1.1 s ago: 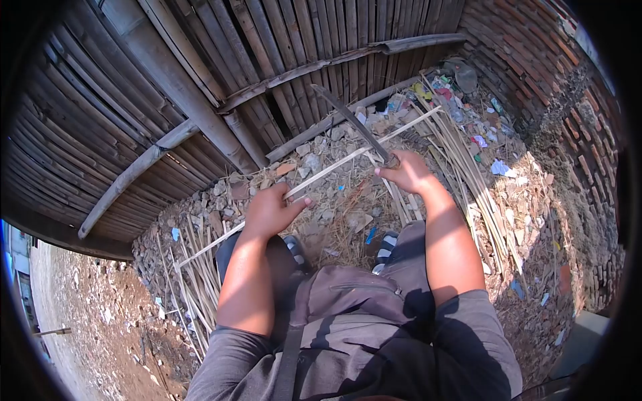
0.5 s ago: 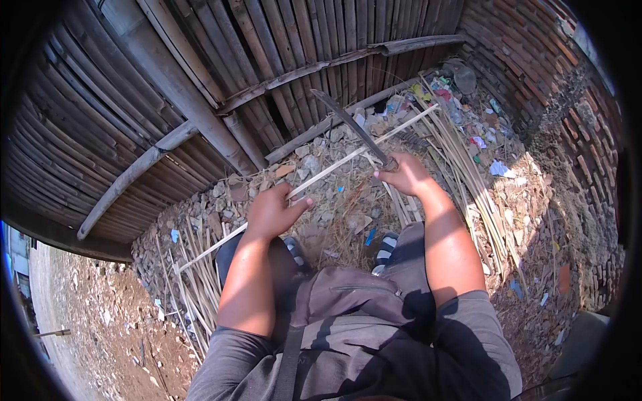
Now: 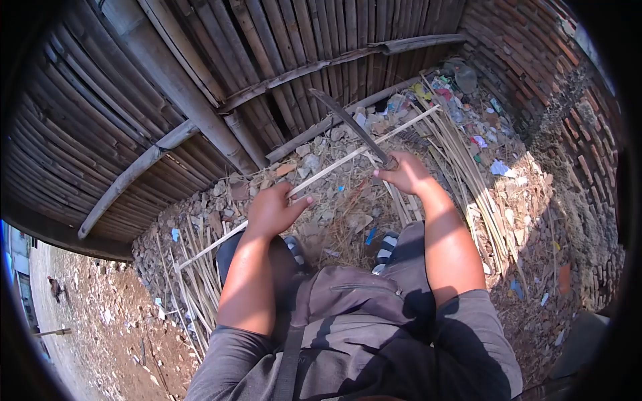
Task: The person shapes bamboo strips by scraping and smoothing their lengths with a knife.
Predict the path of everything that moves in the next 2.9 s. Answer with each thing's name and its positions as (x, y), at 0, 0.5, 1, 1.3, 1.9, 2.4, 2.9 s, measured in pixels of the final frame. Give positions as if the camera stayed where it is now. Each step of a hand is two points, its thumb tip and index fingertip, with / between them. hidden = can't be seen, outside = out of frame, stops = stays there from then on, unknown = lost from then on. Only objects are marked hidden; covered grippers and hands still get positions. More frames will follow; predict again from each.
long dark knife: (357, 127) (360, 129) (371, 122) (328, 165) (341, 147) (336, 150) (349, 134)
right hand: (375, 175)/(383, 161) (376, 175)/(387, 160) (380, 169)/(388, 160) (361, 195)/(369, 179) (369, 186)/(377, 171) (368, 188)/(376, 173) (369, 177)/(380, 164)

